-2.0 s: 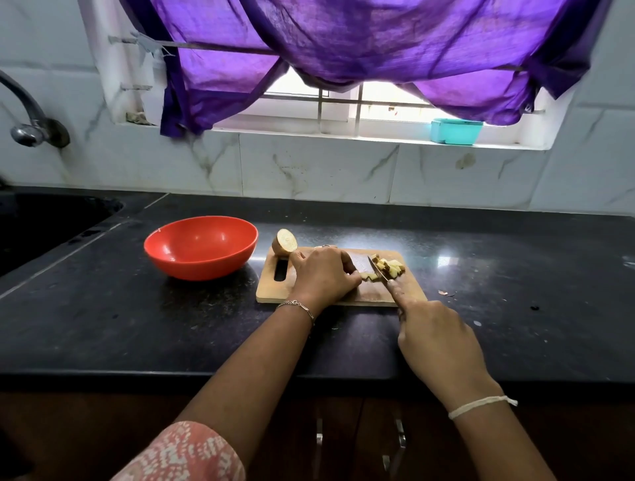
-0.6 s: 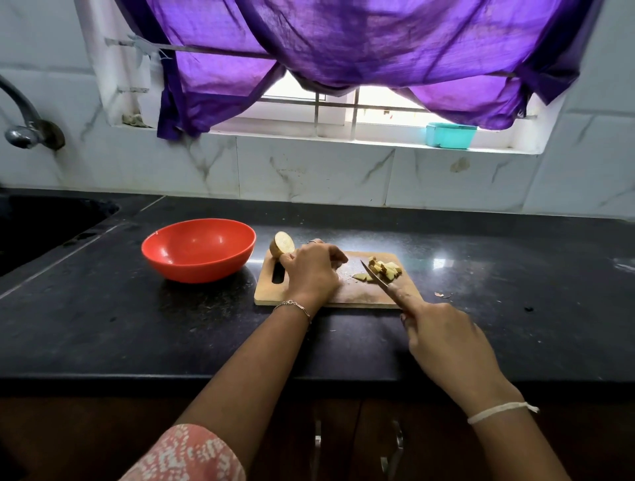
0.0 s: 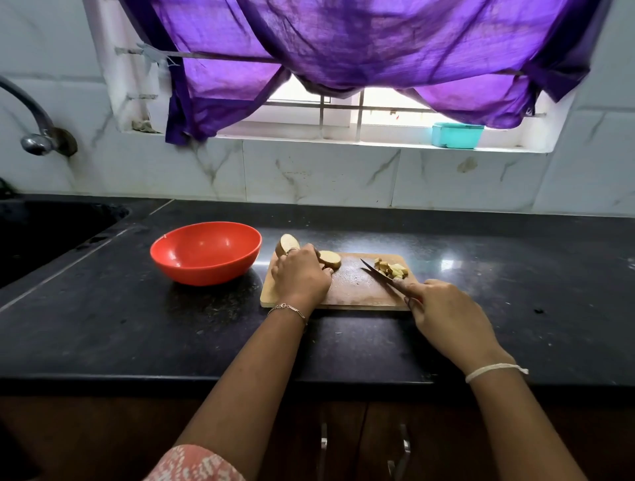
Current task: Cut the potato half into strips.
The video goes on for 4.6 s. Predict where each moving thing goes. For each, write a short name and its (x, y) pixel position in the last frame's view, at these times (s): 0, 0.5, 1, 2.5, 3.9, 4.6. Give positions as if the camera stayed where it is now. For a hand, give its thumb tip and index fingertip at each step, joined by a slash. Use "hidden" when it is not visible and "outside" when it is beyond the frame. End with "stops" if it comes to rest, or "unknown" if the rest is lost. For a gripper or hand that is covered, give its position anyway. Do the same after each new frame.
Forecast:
red-handled knife: (391, 283) (386, 273) (383, 273) (388, 274) (390, 290) (377, 284)
potato strip: hidden (318, 266) (317, 267) (360, 279) stops
left hand: (329, 266)/(315, 254) (316, 267)/(313, 252) (314, 270)/(313, 258) (365, 275)/(365, 266) (369, 274)/(361, 272) (364, 274)/(359, 271)
right hand: (408, 290)/(389, 268) (397, 287)/(383, 261) (399, 291)/(386, 263) (401, 292)/(388, 263) (398, 303)/(384, 276) (393, 308)/(374, 268)

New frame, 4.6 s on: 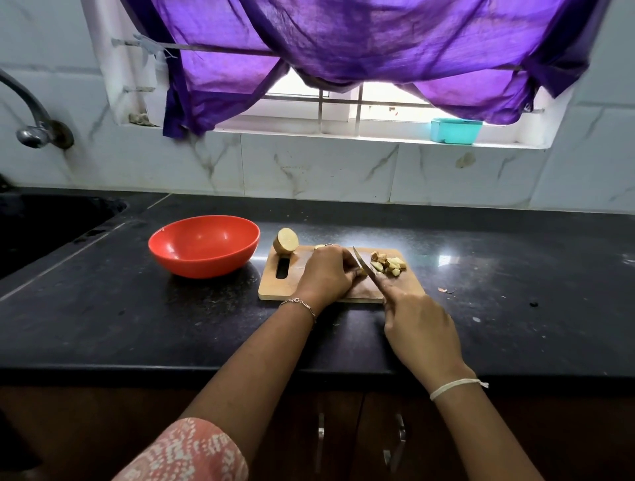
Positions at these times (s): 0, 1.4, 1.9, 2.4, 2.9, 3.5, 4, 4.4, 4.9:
red-handled knife: (374, 277) (368, 274) (366, 280) (385, 281) (384, 284) (374, 287) (391, 271) (384, 280) (376, 277)
left hand: (362, 268)/(356, 265) (356, 265)/(354, 265) (357, 265)/(356, 266) (350, 263)/(351, 262) (344, 258)/(365, 254) (318, 257)/(335, 234) (328, 262)/(313, 246) (319, 261)/(312, 243) (322, 261)/(312, 234)
right hand: (390, 301)/(372, 261) (390, 293)/(373, 253) (386, 294)/(367, 259) (392, 288)/(386, 265) (391, 291)/(385, 282) (383, 291)/(371, 274) (400, 280)/(394, 263) (395, 285)/(387, 267) (381, 286)/(380, 270)

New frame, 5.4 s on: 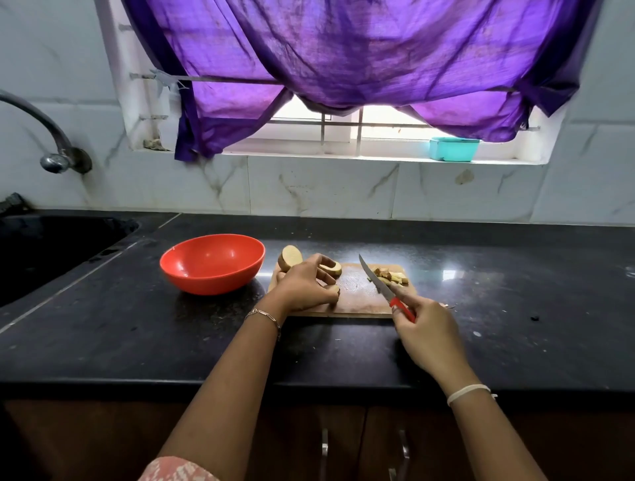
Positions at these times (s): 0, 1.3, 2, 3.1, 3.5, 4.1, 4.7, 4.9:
red-handled knife: (387, 293) (372, 294) (367, 295) (366, 288) (372, 299) (393, 290) stops
potato strip: (334, 289) (357, 287) (359, 291) (359, 286) (354, 284) (342, 282) (366, 283) (363, 286)
left hand: (337, 293)/(335, 269) (365, 288)/(355, 279) (364, 289)/(355, 284) (366, 284)/(354, 282) (358, 282)/(352, 280) (340, 274)/(332, 276) (376, 280)/(363, 274) (364, 277)/(362, 274)
right hand: (396, 304)/(388, 278) (382, 316)/(376, 279) (384, 316)/(369, 277) (384, 300)/(371, 294) (392, 306)/(373, 292) (395, 299)/(386, 270) (399, 298)/(397, 276) (397, 300)/(390, 278)

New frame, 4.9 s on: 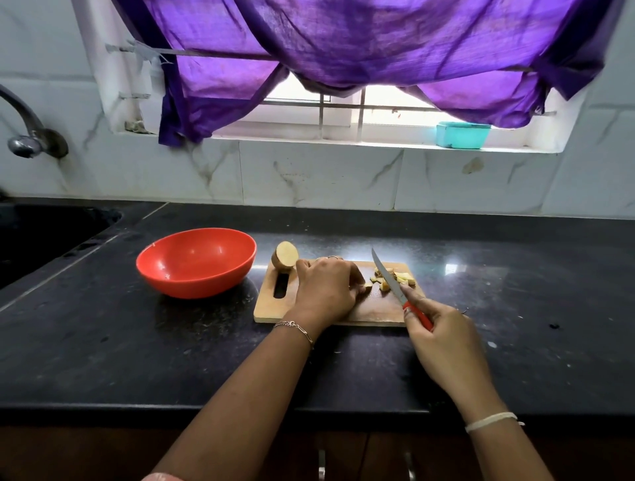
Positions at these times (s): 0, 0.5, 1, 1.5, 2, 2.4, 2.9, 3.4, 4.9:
red-handled knife: (401, 296) (389, 309) (378, 301) (377, 302) (372, 299) (370, 298) (370, 295) (366, 299) (380, 297)
left hand: (367, 278)/(364, 275) (360, 279)/(353, 276) (360, 282)/(358, 278) (362, 281)/(352, 280) (355, 283)/(354, 280) (358, 280)/(350, 280) (359, 280)/(352, 282) (355, 283)/(350, 283) (324, 280)/(321, 270)
right hand: (404, 307)/(397, 282) (397, 321)/(388, 290) (391, 313)/(377, 282) (389, 320)/(378, 284) (388, 324)/(378, 279) (387, 323)/(373, 278) (387, 308)/(370, 291) (385, 322)/(367, 285) (396, 310)/(382, 278)

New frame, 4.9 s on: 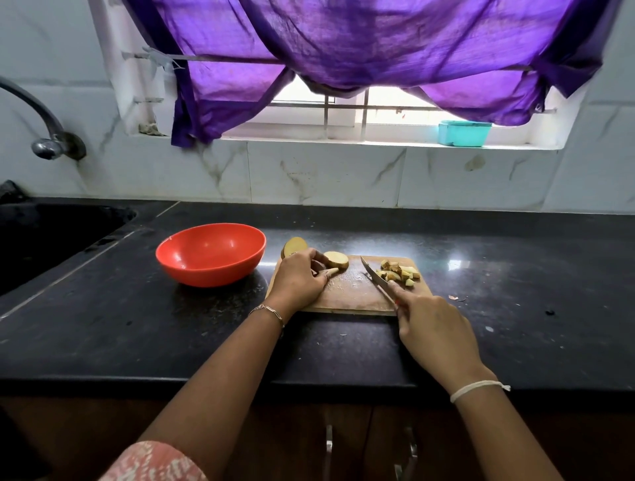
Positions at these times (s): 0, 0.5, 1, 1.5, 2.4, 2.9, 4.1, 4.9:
red-handled knife: (383, 285) (383, 286) (380, 285) (373, 285) (376, 283) (369, 284) (367, 285) (374, 287)
potato strip: (330, 272) (333, 274) (360, 278) (357, 277) (363, 277) (360, 276) hidden hidden
left hand: (330, 271)/(327, 262) (330, 274)/(329, 267) (358, 277)/(355, 269) (355, 275)/(354, 270) (363, 275)/(356, 263) (362, 274)/(356, 271) (344, 263)/(344, 256) (346, 267)/(342, 256)
right hand: (398, 296)/(385, 267) (397, 296)/(385, 270) (393, 299)/(382, 264) (390, 302)/(376, 266) (392, 305)/(379, 264) (386, 305)/(371, 269) (386, 307)/(372, 266) (392, 298)/(377, 267)

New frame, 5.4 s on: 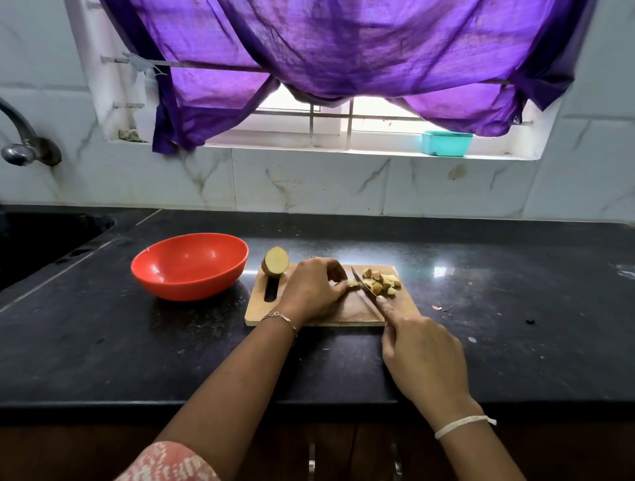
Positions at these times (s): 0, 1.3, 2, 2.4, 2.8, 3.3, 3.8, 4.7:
red-handled knife: (371, 295) (356, 303) (345, 298) (371, 292) (392, 294) (369, 290) (342, 296) (360, 284)
potato strip: (352, 285) (337, 287) (336, 287) (340, 286) (358, 283) hidden hidden hidden
left hand: (348, 280)/(346, 274) (335, 284)/(336, 279) (339, 284)/(336, 281) (342, 283)/(340, 277) (355, 270)/(359, 261) (288, 246)/(298, 233) (281, 279)/(283, 252) (331, 280)/(332, 261)
right hand: (385, 311)/(375, 276) (372, 323)/(359, 285) (367, 314)/(347, 277) (391, 320)/(374, 274) (399, 304)/(397, 269) (374, 300)/(373, 262) (348, 302)/(346, 266) (367, 300)/(365, 265)

